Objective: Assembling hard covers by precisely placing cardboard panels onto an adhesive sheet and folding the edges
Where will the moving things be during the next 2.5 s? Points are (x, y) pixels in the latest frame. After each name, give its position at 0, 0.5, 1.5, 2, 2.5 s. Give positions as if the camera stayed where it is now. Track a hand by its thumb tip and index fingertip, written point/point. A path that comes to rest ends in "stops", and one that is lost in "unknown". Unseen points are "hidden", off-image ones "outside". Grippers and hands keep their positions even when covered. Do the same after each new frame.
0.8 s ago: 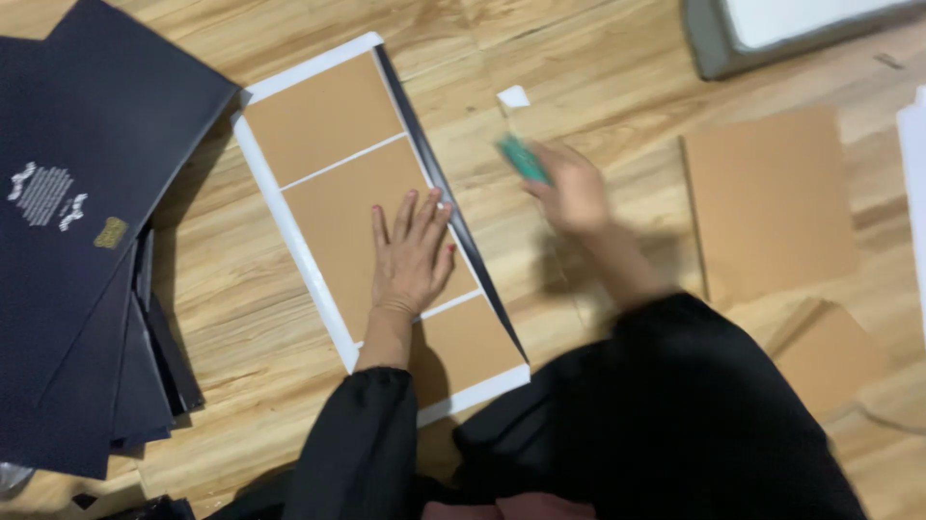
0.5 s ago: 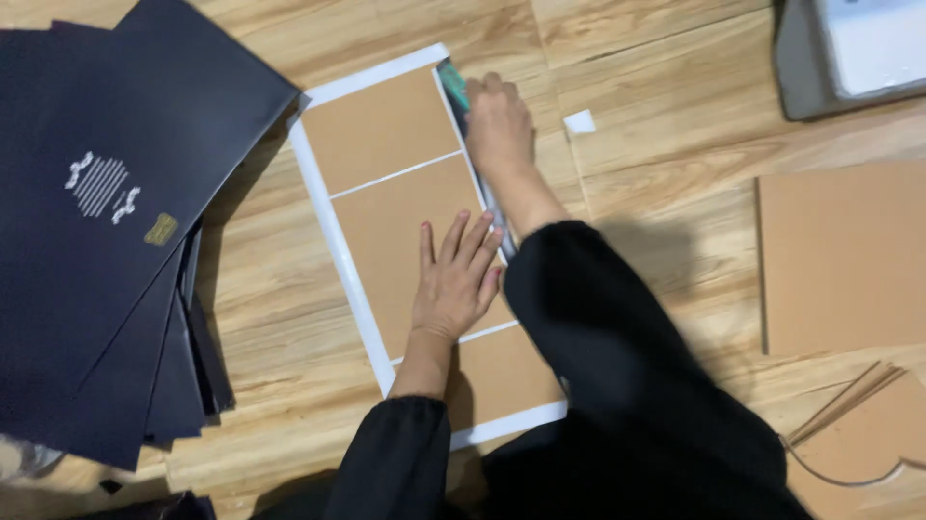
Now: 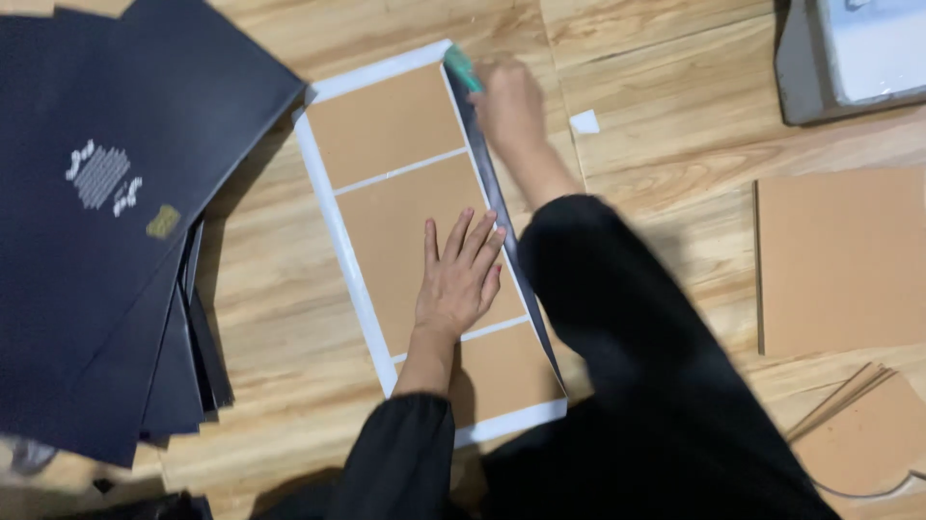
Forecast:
green utility knife: (463, 69) (497, 187) (544, 360) (536, 287) (549, 327)
cover sheet with cardboard panels: (430, 246) (428, 247) (430, 244) (432, 253) (430, 264)
left hand: (499, 269)/(505, 234) (493, 267)/(504, 233) (490, 332)/(497, 238) (485, 334)/(497, 242) (498, 327)/(497, 242)
right hand: (471, 104)/(476, 81) (511, 203)/(512, 186) (565, 379)/(562, 360) (542, 314)/(543, 284) (567, 344)/(554, 321)

